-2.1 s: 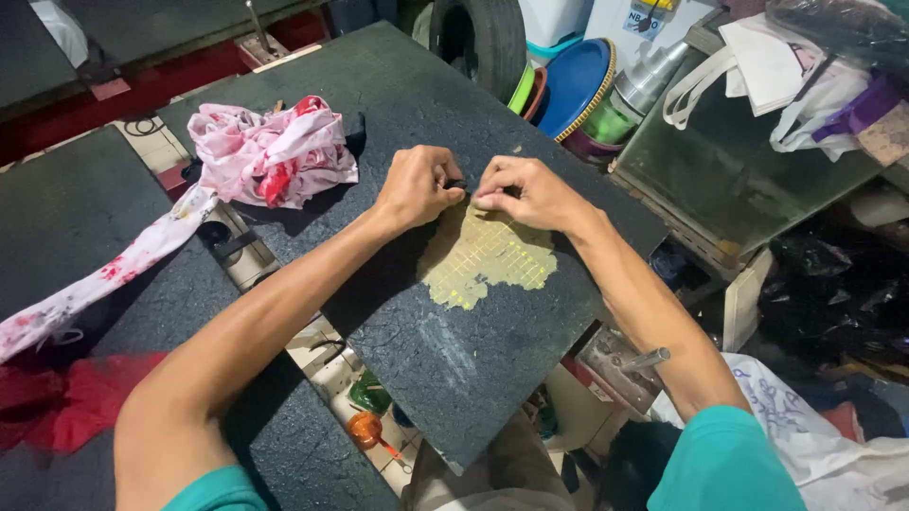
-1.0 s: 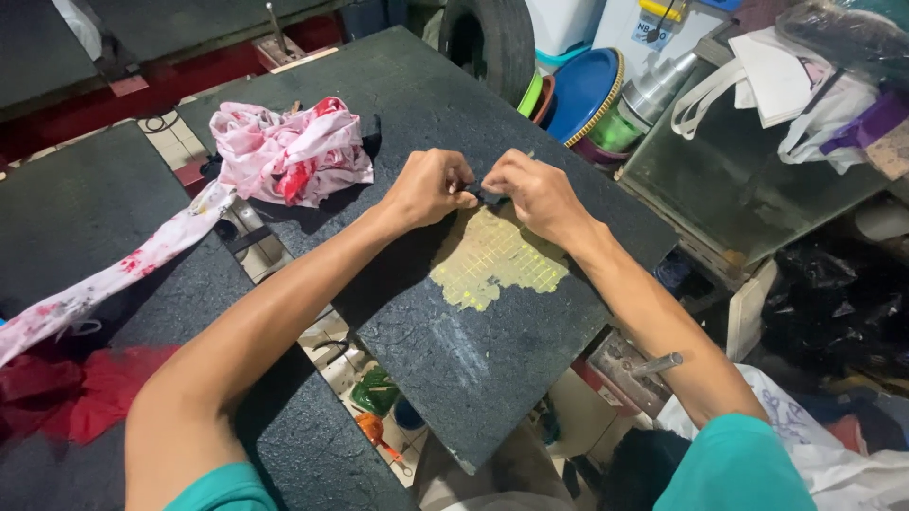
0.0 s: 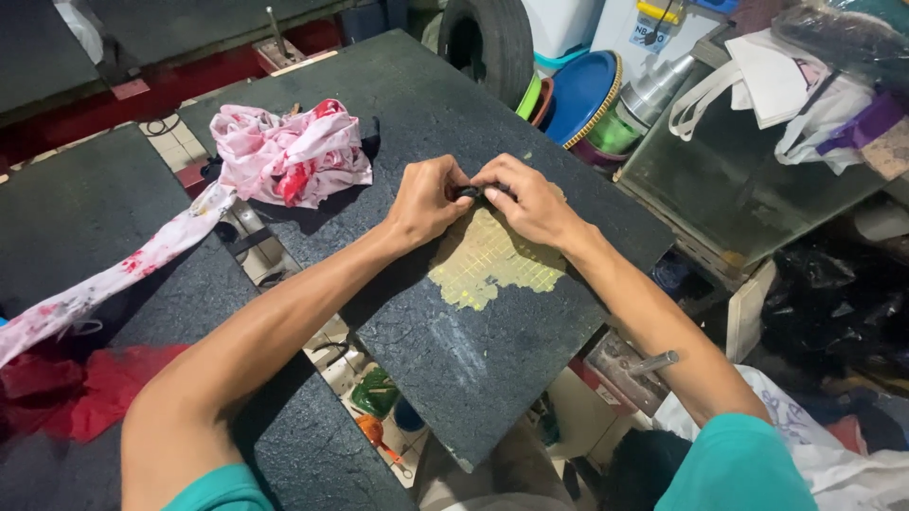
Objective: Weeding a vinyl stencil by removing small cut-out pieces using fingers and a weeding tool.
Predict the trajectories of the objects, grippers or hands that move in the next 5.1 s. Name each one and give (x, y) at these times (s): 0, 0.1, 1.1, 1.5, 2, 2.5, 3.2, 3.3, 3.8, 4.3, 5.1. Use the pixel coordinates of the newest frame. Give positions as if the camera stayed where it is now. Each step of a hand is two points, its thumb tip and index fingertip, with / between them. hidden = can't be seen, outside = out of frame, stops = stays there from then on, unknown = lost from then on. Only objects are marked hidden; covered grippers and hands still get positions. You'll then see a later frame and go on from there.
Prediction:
left hand: (466, 198)/(463, 184) (465, 198)/(462, 184) (468, 193)/(457, 178) (467, 202)/(458, 189) (470, 203)/(459, 192) (474, 206)/(457, 204) (463, 198)/(461, 188) (465, 201)/(463, 190) (457, 201)/(456, 184) (456, 196)/(455, 184) (471, 210)/(442, 182)
right hand: (490, 189)/(474, 185) (489, 187)/(471, 184) (458, 194)/(457, 182) (460, 197)/(462, 180) (463, 198)/(464, 179) (481, 163)/(474, 164) (527, 133)/(515, 133) (529, 132)/(517, 133) (538, 133)/(526, 133) stops

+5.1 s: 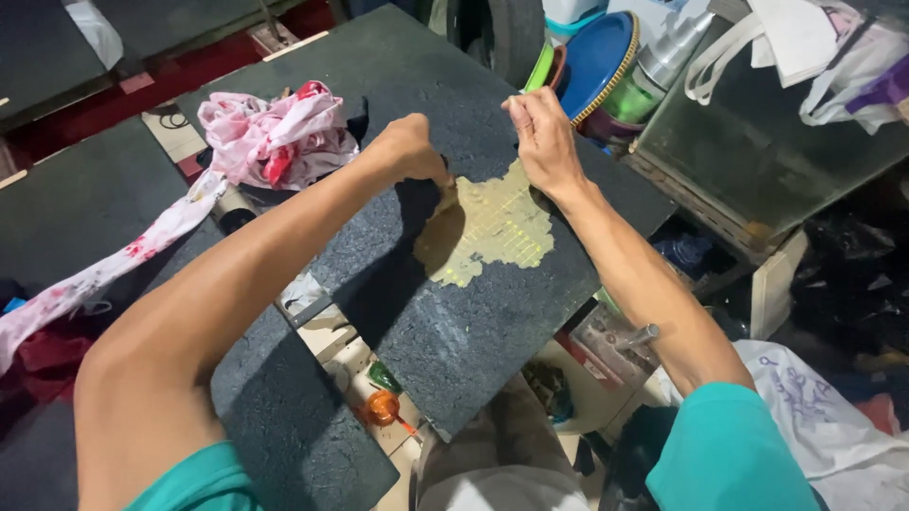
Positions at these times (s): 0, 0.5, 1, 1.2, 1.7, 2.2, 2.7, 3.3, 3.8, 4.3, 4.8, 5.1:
small black peeled vinyl scrap: (443, 166) hidden hidden hidden (455, 170) (455, 170) (457, 172) (448, 168) (437, 179) (433, 183) stops
left hand: (454, 186)/(424, 158) (466, 165)/(430, 182) (456, 171)/(438, 179) (450, 180)/(442, 179) (442, 179)/(438, 167) (444, 180)/(440, 162) (451, 187)/(442, 163) (450, 203)/(426, 145) (449, 202)/(408, 156) (388, 181)/(365, 160) (378, 160)/(363, 153) (380, 157)/(365, 155)
right hand: (514, 103)/(502, 107) (506, 104)/(499, 109) (501, 107)/(494, 111) (502, 107)/(495, 111) (504, 104)/(497, 107) (510, 100)/(501, 106) (507, 102)/(501, 107) (450, 177)/(444, 174) (445, 195)/(419, 179) (434, 195)/(424, 186) (428, 186)/(423, 184) (427, 189)/(423, 183)

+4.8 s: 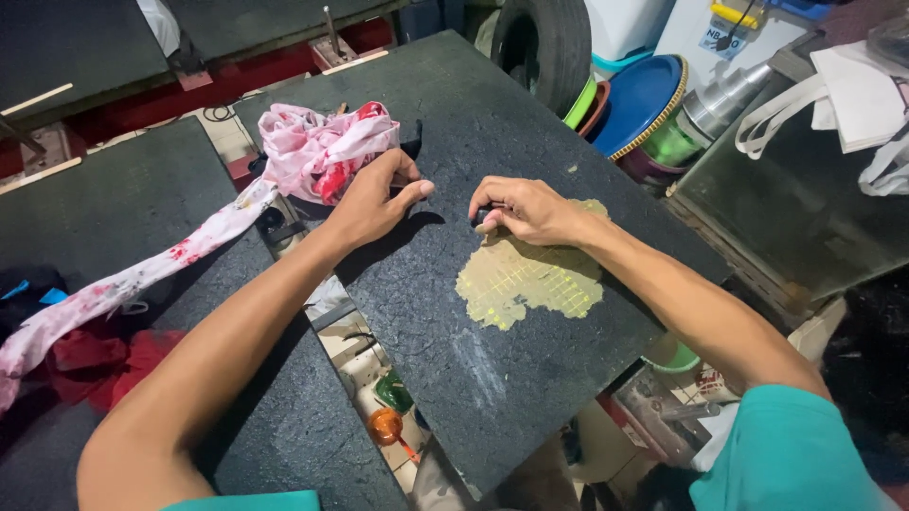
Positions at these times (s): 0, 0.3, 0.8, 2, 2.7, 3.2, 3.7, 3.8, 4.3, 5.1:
small black peeled vinyl scrap: (483, 216) (482, 215) (481, 216) (474, 206) (476, 192) (481, 192) (486, 194) (487, 193) (509, 203) (500, 191)
left hand: (433, 187)/(418, 177) (436, 184)/(419, 180) (413, 158)/(400, 164) (444, 204)/(463, 191) (459, 198)/(470, 184) (489, 200)/(479, 186) (488, 202)/(484, 194) (489, 201)/(485, 192) (497, 215)/(486, 198) (498, 203)/(487, 191)
right hand: (481, 218)/(475, 216) (478, 222)/(475, 215) (476, 219)/(473, 216) (471, 210)/(470, 201) (470, 206)/(473, 187) (484, 201)/(480, 187) (483, 199)/(479, 189) (484, 211)/(476, 190) (500, 186)/(483, 172) (492, 201)/(491, 189)

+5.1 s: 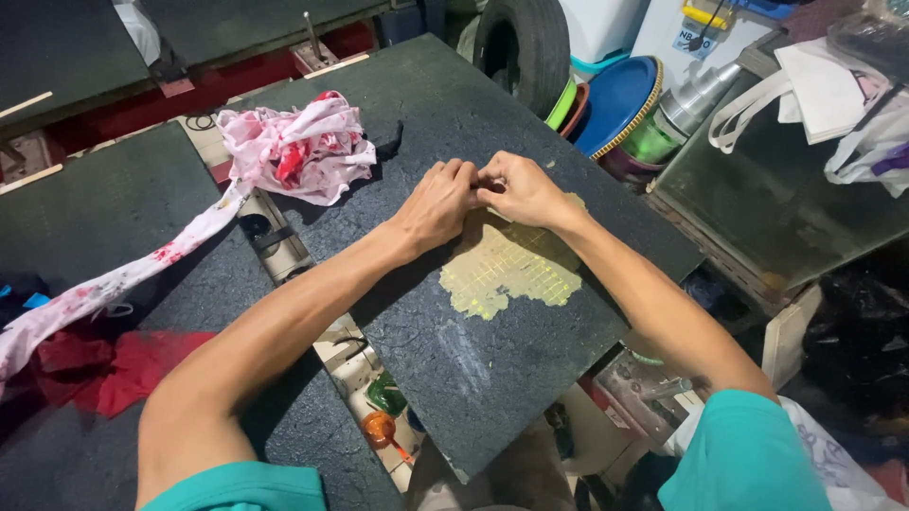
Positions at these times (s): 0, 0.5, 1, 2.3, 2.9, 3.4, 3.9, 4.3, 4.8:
small black peeled vinyl scrap: (481, 186) (463, 194) (465, 204) (467, 192) (472, 188) (477, 187) (472, 185) (478, 182) (531, 149)
left hand: (480, 198)/(469, 187) (474, 214)/(464, 172) (471, 231)/(468, 177) (463, 222)/(454, 188) (459, 186)/(456, 179) (456, 188)/(455, 178) (454, 192)/(464, 181) (465, 180)/(479, 174) (487, 183)/(500, 165)
right hand: (474, 197)/(473, 185) (467, 202)/(468, 192) (467, 210)/(470, 194) (476, 199)/(476, 183) (477, 196)/(476, 183) (476, 193)/(476, 184) (477, 192)/(480, 177) (480, 191)/(482, 176) (519, 161)/(527, 142)

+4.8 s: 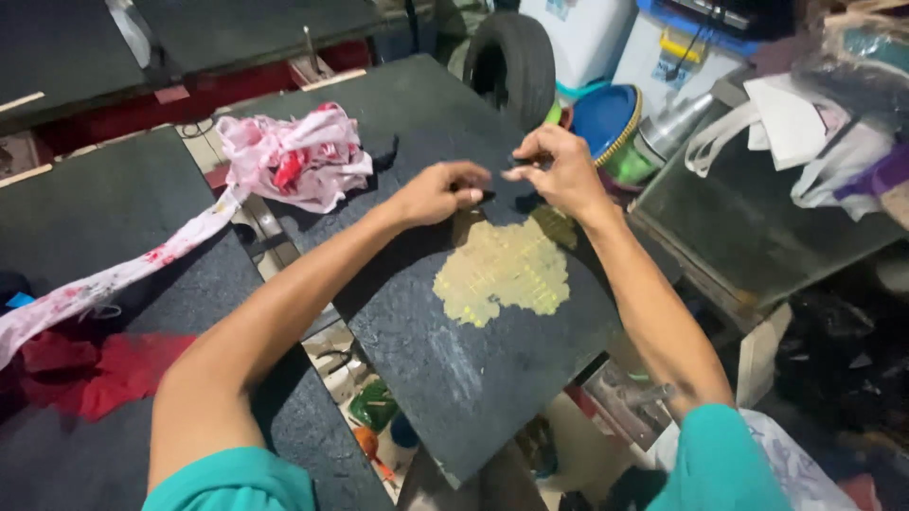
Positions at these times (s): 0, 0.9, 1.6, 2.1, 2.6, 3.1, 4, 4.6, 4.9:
small black peeled vinyl scrap: (523, 162) (484, 164) (447, 143) (464, 164) (483, 205) stops
left hand: (479, 193)/(492, 176) (491, 178)/(496, 138) (449, 140)/(448, 124) (467, 165)/(470, 144) (484, 214)/(492, 199) (486, 212)/(490, 196) (484, 212)/(472, 176) stops
right hand: (511, 172)/(519, 154) (483, 190)/(491, 149) (469, 210)/(481, 203) (480, 197)/(494, 201) (487, 187)/(495, 198) (488, 194)/(495, 202) (482, 203)/(486, 201) (487, 196)/(488, 199) (487, 193)/(488, 194)

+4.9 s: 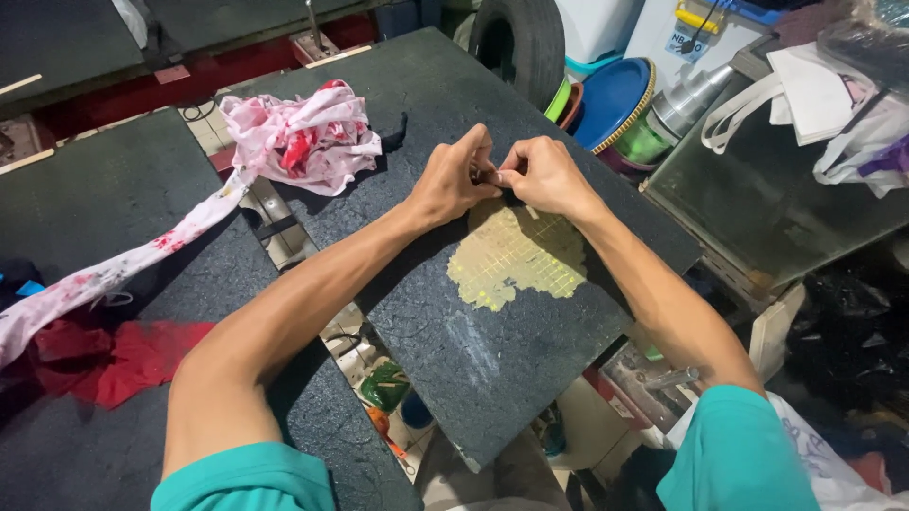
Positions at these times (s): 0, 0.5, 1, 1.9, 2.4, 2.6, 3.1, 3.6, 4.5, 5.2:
small black peeled vinyl scrap: (500, 189) (501, 189) (504, 191) (499, 187) (501, 190) (478, 171) (484, 172) (487, 173) (492, 170) (497, 185)
left hand: (497, 189)/(486, 162) (500, 182)/(484, 161) (499, 181)/(484, 161) (495, 179)/(483, 162) (494, 184)/(482, 148) (480, 186)/(480, 147) (476, 166)/(483, 162) (485, 171)/(484, 169) (495, 171)/(492, 170) (493, 189)/(489, 181)
right hand: (500, 176)/(501, 177) (493, 182)/(496, 183) (496, 179)/(497, 178) (491, 179)/(493, 175) (493, 166)/(494, 166) (490, 172)/(493, 169) (483, 180)/(493, 173) (483, 176)/(494, 172) (485, 181)/(495, 172) (533, 119)/(543, 114)

